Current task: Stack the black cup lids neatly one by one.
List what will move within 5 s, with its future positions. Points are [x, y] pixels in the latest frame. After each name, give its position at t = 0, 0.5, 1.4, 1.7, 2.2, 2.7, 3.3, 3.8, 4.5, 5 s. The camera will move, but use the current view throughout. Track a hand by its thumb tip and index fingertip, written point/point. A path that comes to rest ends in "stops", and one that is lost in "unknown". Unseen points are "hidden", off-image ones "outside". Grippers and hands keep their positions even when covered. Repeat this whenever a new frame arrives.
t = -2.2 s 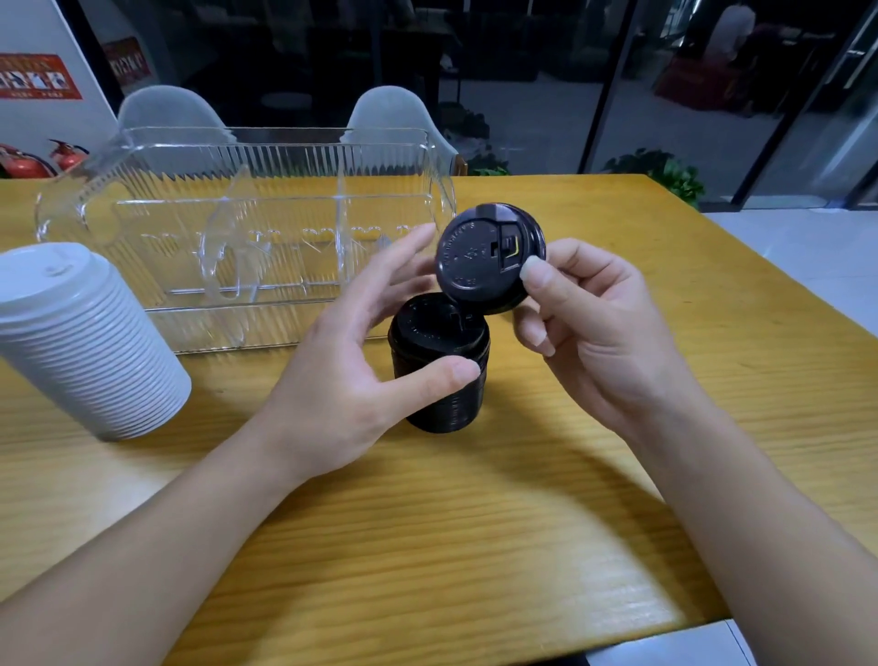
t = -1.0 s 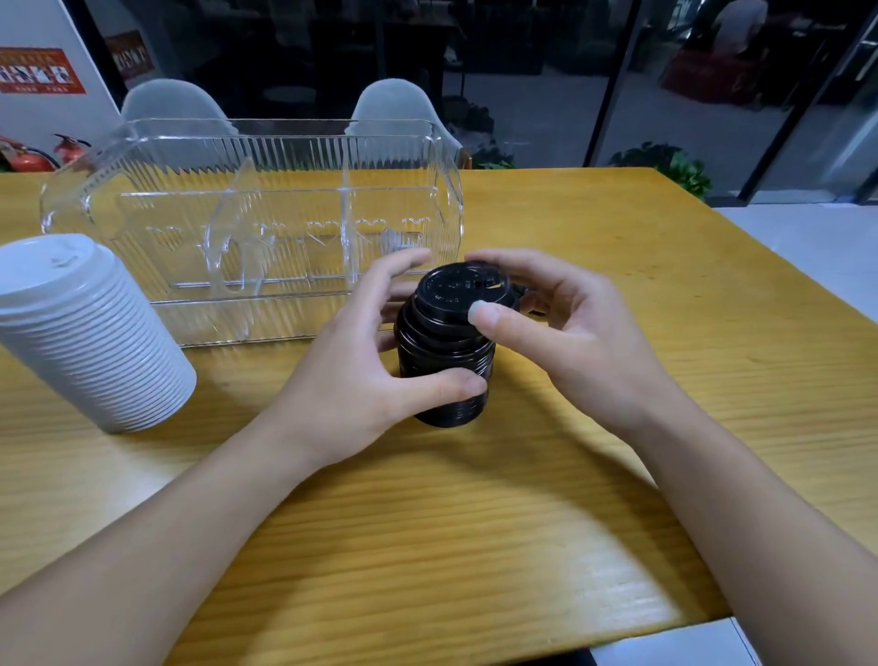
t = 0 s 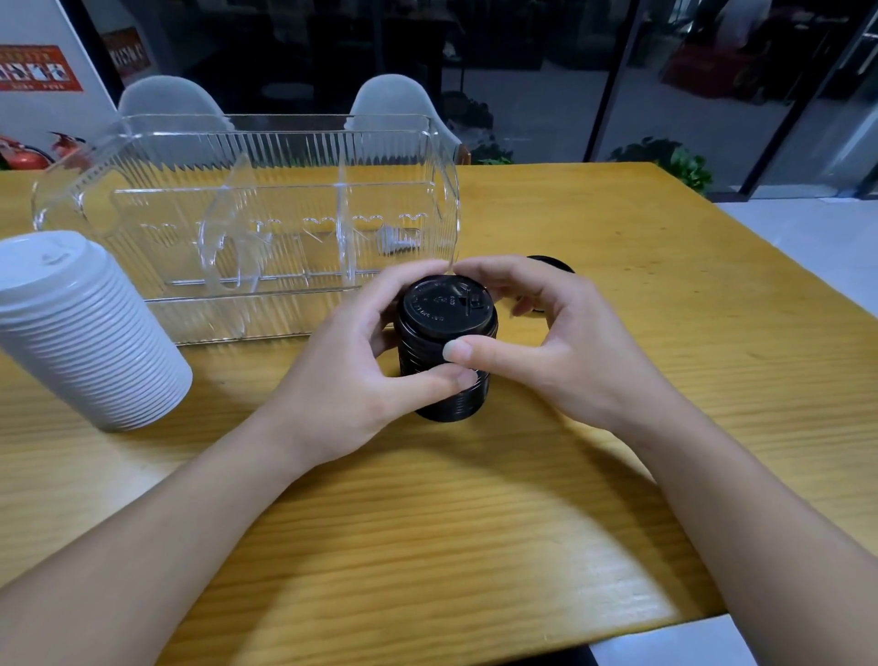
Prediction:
black cup lid: [547, 271] [543, 281] [511, 300] [511, 305] [523, 230] [474, 250] [466, 275] [447, 276] [446, 299] [448, 307]
left hand: [470, 378]/[444, 271] [459, 350]/[446, 269] [460, 352]/[447, 273] [459, 352]/[447, 274] [461, 341]/[439, 250] [438, 311]/[426, 219] [436, 299]/[419, 207] [411, 280]/[412, 224] [467, 377]/[424, 234] [452, 379]/[418, 241]
right hand: [459, 346]/[462, 274] [530, 298]/[535, 271] [510, 325]/[516, 321] [496, 329]/[517, 326] [551, 247]/[553, 257] [480, 313]/[504, 211] [439, 343]/[503, 220] [454, 320]/[489, 247] [445, 329]/[481, 291] [457, 327]/[443, 288]

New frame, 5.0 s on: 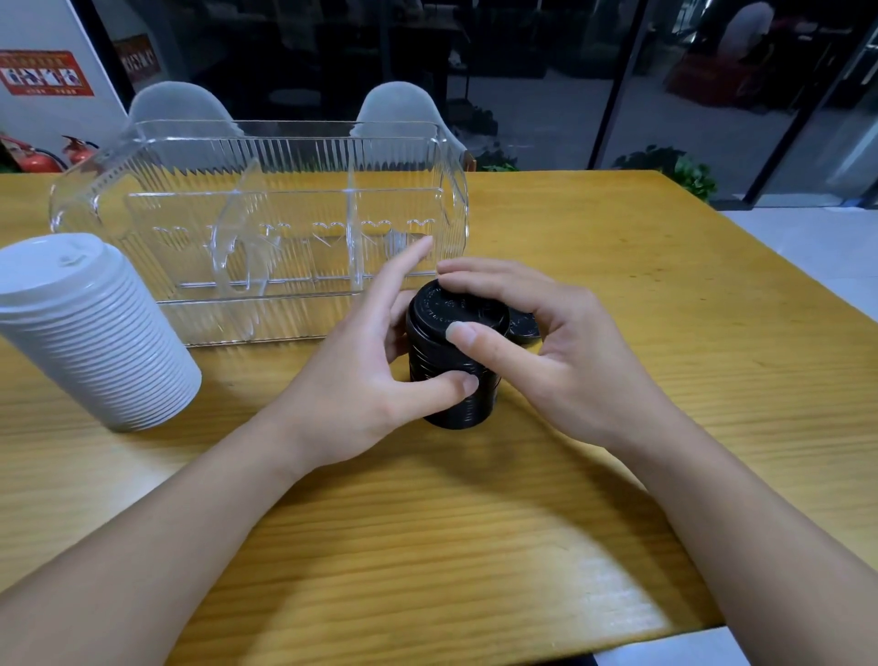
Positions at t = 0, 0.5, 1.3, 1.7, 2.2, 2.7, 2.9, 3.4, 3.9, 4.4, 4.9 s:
black cup lid: [521, 325] [521, 325] [522, 319] [534, 219] [482, 240] [466, 270] [476, 265] [451, 302] [453, 304] [451, 302] [427, 305]
stack of black cup lids: [456, 357] [458, 358] [448, 346] [447, 354] [447, 354] [447, 354] [447, 354] [448, 349] [452, 351] [448, 352] [428, 369]
left hand: [459, 383]/[427, 246] [463, 386]/[438, 258] [465, 374]/[444, 269] [468, 360]/[439, 245] [469, 347]/[418, 209] [455, 332]/[420, 235] [464, 348]/[423, 232] [486, 376]/[431, 237] [473, 387]/[426, 254] [472, 379]/[444, 292] [404, 316]/[431, 303]
right hand: [466, 332]/[452, 293] [460, 353]/[461, 287] [511, 337]/[518, 340] [571, 243]/[561, 260] [518, 290]/[519, 302] [477, 328]/[505, 219] [482, 308]/[514, 211] [461, 331]/[457, 269] [457, 338]/[464, 262] [451, 335]/[464, 267] [477, 311]/[435, 302]

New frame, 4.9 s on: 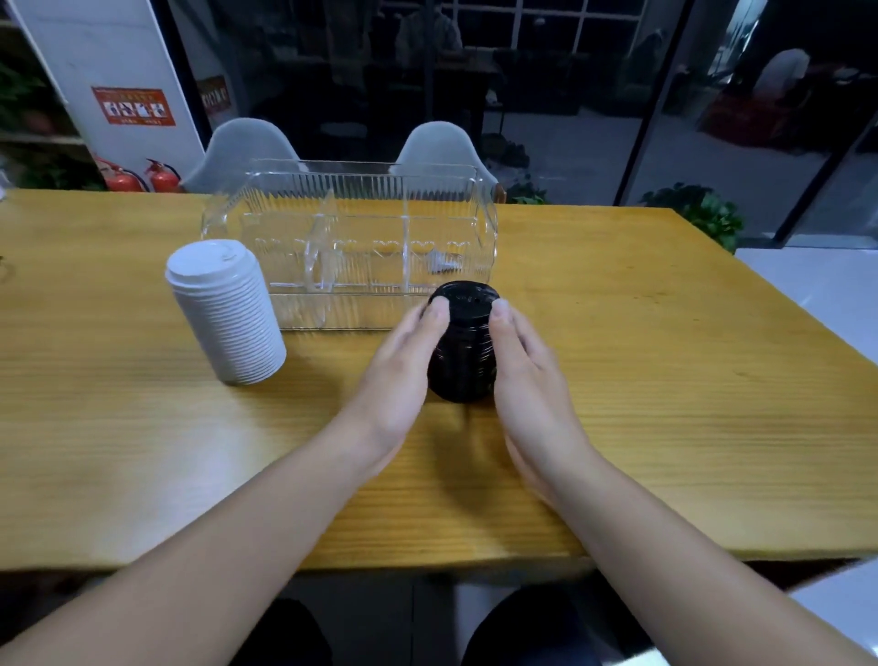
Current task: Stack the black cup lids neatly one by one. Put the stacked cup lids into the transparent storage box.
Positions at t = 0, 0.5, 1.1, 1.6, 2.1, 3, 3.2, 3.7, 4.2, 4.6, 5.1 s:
black cup lid: [464, 299] [396, 286] [393, 294] [391, 293] [390, 278] stops
stack of black cup lids: [462, 343] [395, 329] [393, 313] [391, 303] [389, 290] stops
stack of white cup lids: [228, 310] [228, 310] [228, 310] [228, 310] [228, 310] [221, 308] [232, 313] [230, 279] [254, 177] [265, 196] [269, 216]
left hand: [446, 308]/[465, 302] [365, 278]/[390, 296] [366, 292]/[381, 303] [370, 290]/[380, 296] [345, 258]/[333, 275] [251, 371]/[217, 349] [253, 371]/[214, 350] [242, 326]/[211, 303] [271, 222]/[228, 219] [283, 227]/[254, 209] [260, 243]/[261, 206]
right hand: [499, 307]/[469, 300] [410, 298]/[398, 293] [414, 312]/[403, 300] [408, 311]/[408, 289] [399, 200]/[422, 213] [177, 273]/[199, 227] [186, 273]/[207, 230] [184, 230]/[215, 197] [220, 119]/[239, 90] [247, 168]/[257, 136] [251, 202]/[273, 177]

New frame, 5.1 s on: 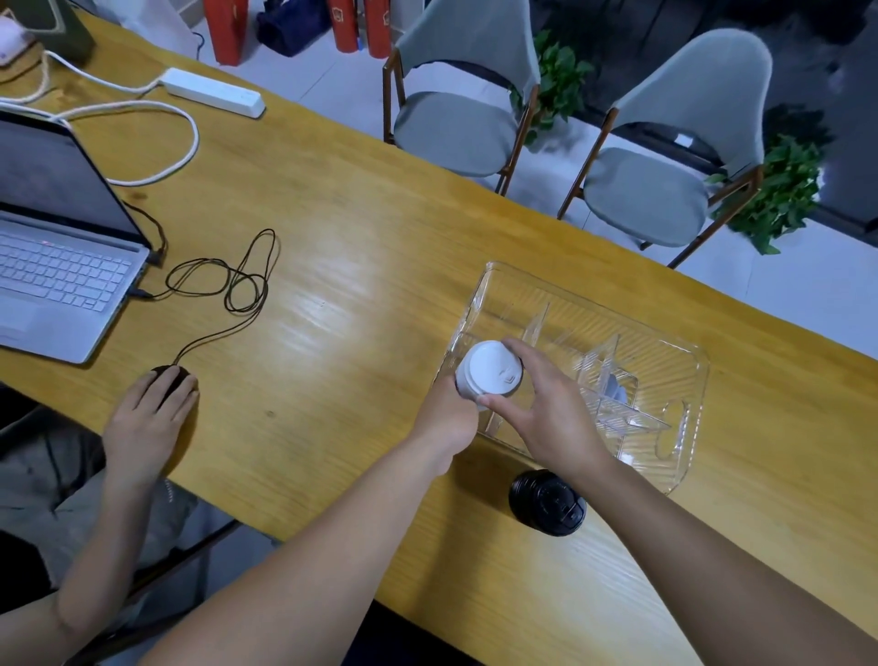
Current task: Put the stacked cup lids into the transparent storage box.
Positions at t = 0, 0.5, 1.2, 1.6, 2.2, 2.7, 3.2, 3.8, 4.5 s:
black cup lid: [558, 505] [558, 505] [555, 505] [549, 499] [578, 511] [601, 450] [577, 416] [561, 419] [566, 420]
stack of black cup lids: [547, 503] [547, 503] [549, 506] [542, 501] [564, 510] [580, 451] [570, 421] [557, 421] [562, 426]
left hand: [474, 402]/[487, 389] [470, 404]/[478, 385] [529, 541]/[495, 474] [535, 529]/[515, 477] [540, 533]/[528, 476] [552, 475]/[546, 427] [569, 451]/[571, 411] [528, 440]/[543, 437] [558, 479]/[532, 428]
right hand: [482, 395]/[506, 342] [476, 406]/[513, 344] [553, 540]/[573, 480] [546, 531]/[568, 479] [572, 544]/[596, 491] [594, 493]/[624, 422] [573, 447]/[592, 387] [555, 441]/[575, 391] [566, 447]/[595, 396]

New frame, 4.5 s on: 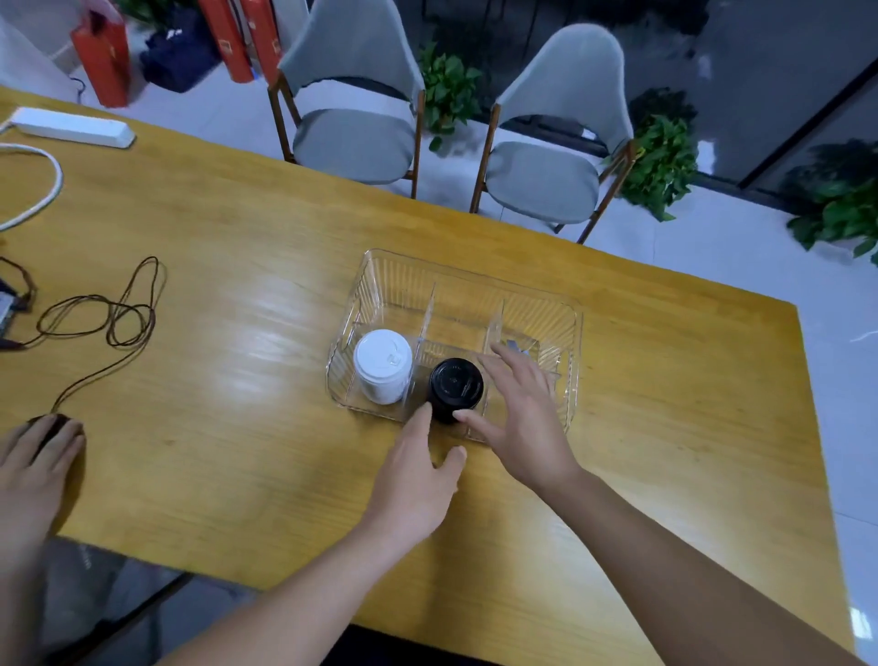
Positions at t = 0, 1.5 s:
black cup lid: [457, 383] [538, 374]
stack of black cup lids: [454, 390] [534, 383]
stack of white cup lids: [383, 367] [466, 352]
transparent storage box: [457, 349] [542, 346]
left hand: [457, 441]/[432, 399] [426, 334]/[430, 312]
right hand: [459, 408]/[480, 356] [647, 404]/[627, 395]

